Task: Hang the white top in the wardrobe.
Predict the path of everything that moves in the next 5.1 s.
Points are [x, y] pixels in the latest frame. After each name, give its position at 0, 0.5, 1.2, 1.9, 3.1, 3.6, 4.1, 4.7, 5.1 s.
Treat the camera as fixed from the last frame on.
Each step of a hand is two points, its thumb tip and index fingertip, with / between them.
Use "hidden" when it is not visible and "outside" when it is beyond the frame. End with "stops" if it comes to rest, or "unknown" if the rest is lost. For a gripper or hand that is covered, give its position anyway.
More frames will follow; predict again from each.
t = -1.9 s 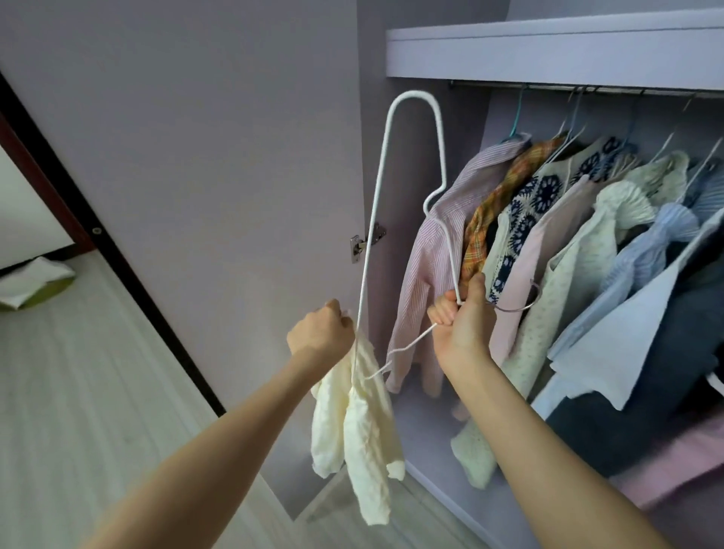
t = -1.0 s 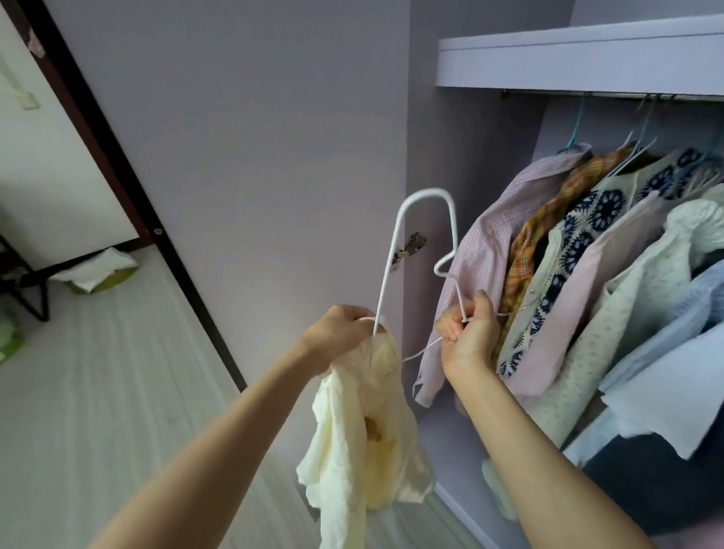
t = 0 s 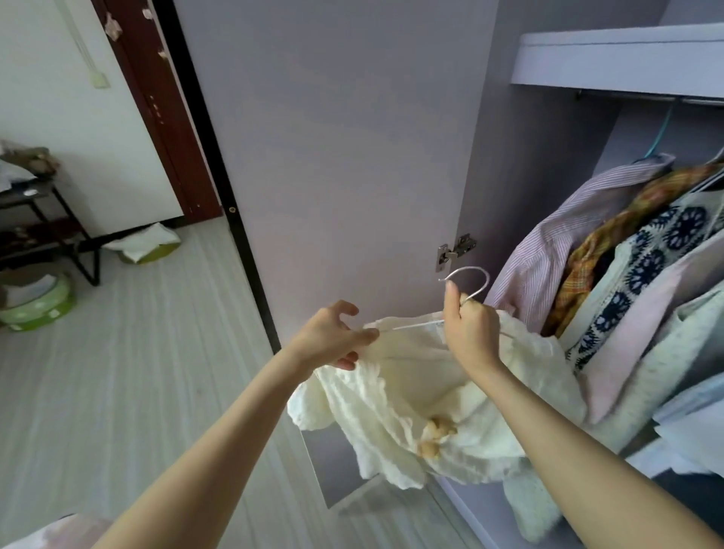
white top: [424, 408] [389, 413] [381, 410] [361, 416] [521, 401] [495, 330] [504, 343] [535, 314] [532, 284]
white wire hanger: [441, 323] [410, 312] [359, 321] [373, 312] [508, 247] [529, 141] [580, 216] [570, 132] [581, 148]
left hand: [373, 329]/[360, 313] [351, 326]/[357, 323] [285, 336]/[295, 341] [302, 333]/[315, 339] [459, 258]/[466, 236] [427, 195]/[446, 164] [426, 197]/[443, 165] [491, 164]/[513, 107] [540, 128]/[564, 53]
right hand: [450, 285]/[456, 321] [408, 290]/[411, 304] [520, 320]/[509, 333] [464, 327]/[471, 338] [549, 288]/[534, 309] [523, 204]/[508, 208] [553, 256]/[561, 252] [537, 197]/[537, 187] [555, 186]/[555, 179]

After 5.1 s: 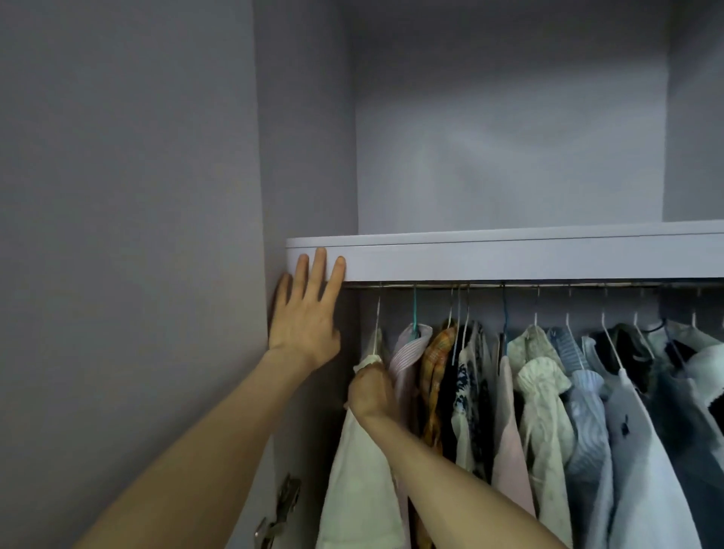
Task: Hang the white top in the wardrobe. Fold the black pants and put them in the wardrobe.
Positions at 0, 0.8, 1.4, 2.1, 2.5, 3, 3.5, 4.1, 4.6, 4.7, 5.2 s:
white top: [360, 481] outside outside hidden hidden hidden hidden hidden hidden hidden hidden
left hand: [333, 318]/[335, 251] [317, 440]/[312, 377] unknown
right hand: [363, 371]/[358, 364] [380, 444]/[366, 421] unknown

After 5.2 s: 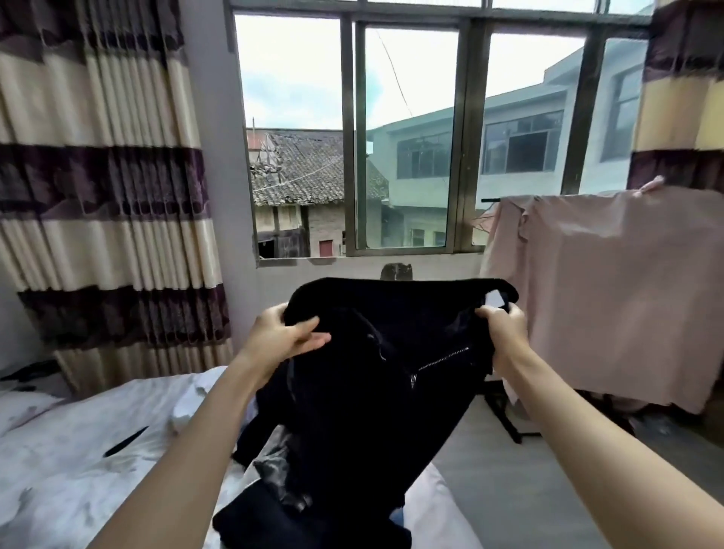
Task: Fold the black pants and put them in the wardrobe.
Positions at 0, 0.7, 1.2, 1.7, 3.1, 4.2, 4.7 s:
black pants: [368, 408] [449, 239] [485, 400] [463, 467] [651, 334] outside outside
left hand: [319, 323]/[318, 309] [392, 59]/[372, 66] [448, 299]/[441, 281] [471, 337]/[443, 319] [608, 198]/[610, 185] outside outside
right hand: [477, 309]/[491, 299] [564, 53]/[568, 44] [522, 295]/[498, 268] [532, 362]/[525, 314] [723, 201]/outside outside outside

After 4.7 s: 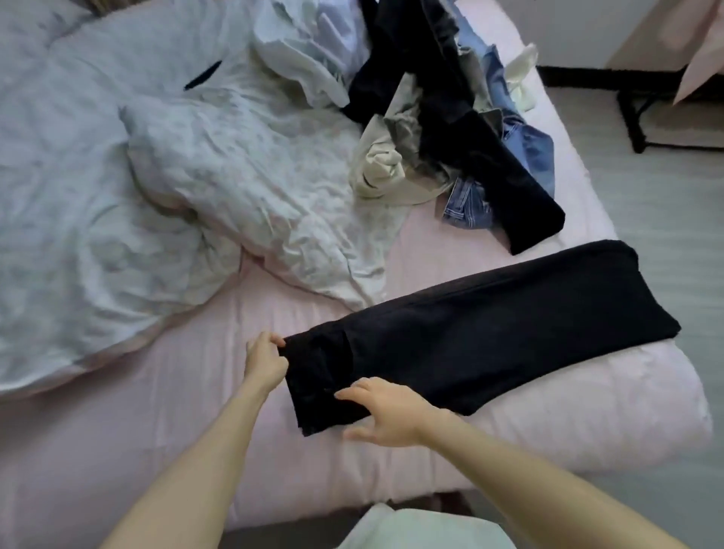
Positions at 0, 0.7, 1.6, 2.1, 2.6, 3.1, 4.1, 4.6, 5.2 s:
black pants: [475, 337] [458, 341] [449, 336] [512, 316] [538, 317] [547, 312] [594, 291] [615, 296] [593, 301]
left hand: [276, 365]/[282, 348] [368, 351]/[354, 326] [330, 365]/[292, 335] [411, 322]/[413, 309] [475, 353]/[462, 320] [412, 357]/[438, 331] [470, 309]/[506, 281] [599, 274]/[625, 264] [571, 297]/[594, 284]
right hand: [343, 424]/[338, 386] [454, 324]/[452, 302] [363, 356]/[353, 345] [463, 338]/[458, 303] [497, 344]/[489, 320] [481, 374]/[469, 347] [540, 362]/[550, 332] [656, 328]/[666, 310] [577, 330]/[590, 315]

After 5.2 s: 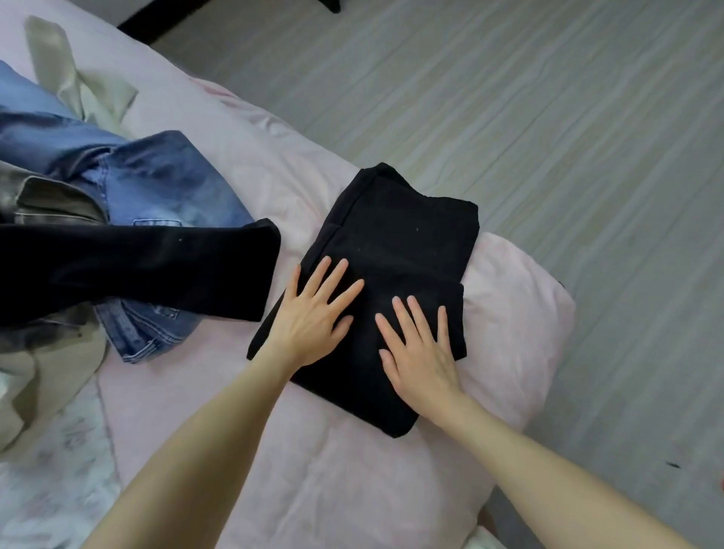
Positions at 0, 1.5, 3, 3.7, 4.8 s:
black pants: [373, 300] [382, 399] [391, 307] [391, 307] [465, 415]
left hand: [350, 317]/[359, 278] outside/[315, 476] [373, 261]/[358, 228] [363, 311]/[323, 277] [421, 416]/[401, 357]
right hand: [383, 355]/[384, 318] [465, 478]/[438, 432] [403, 265]/[412, 217] [420, 311]/[470, 268] [546, 434]/[587, 371]

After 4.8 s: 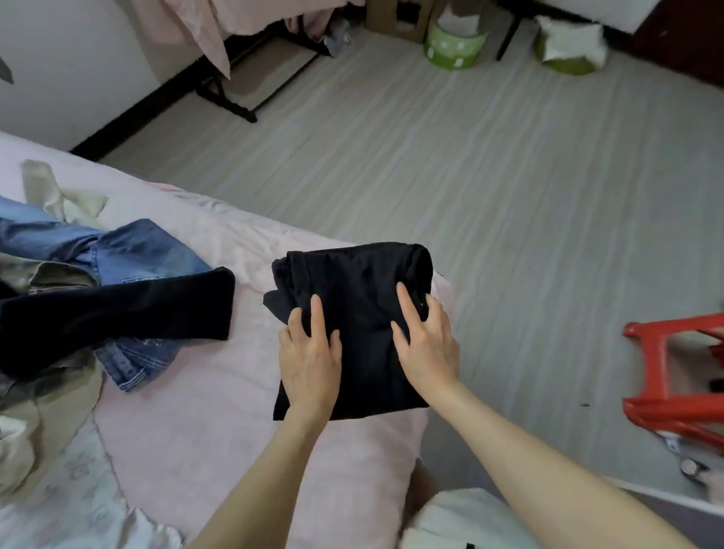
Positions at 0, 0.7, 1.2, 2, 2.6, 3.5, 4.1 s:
black pants: [356, 328] outside hidden hidden hidden hidden hidden
left hand: [335, 339]/[315, 307] outside unknown
right hand: [395, 322]/[403, 283] outside unknown

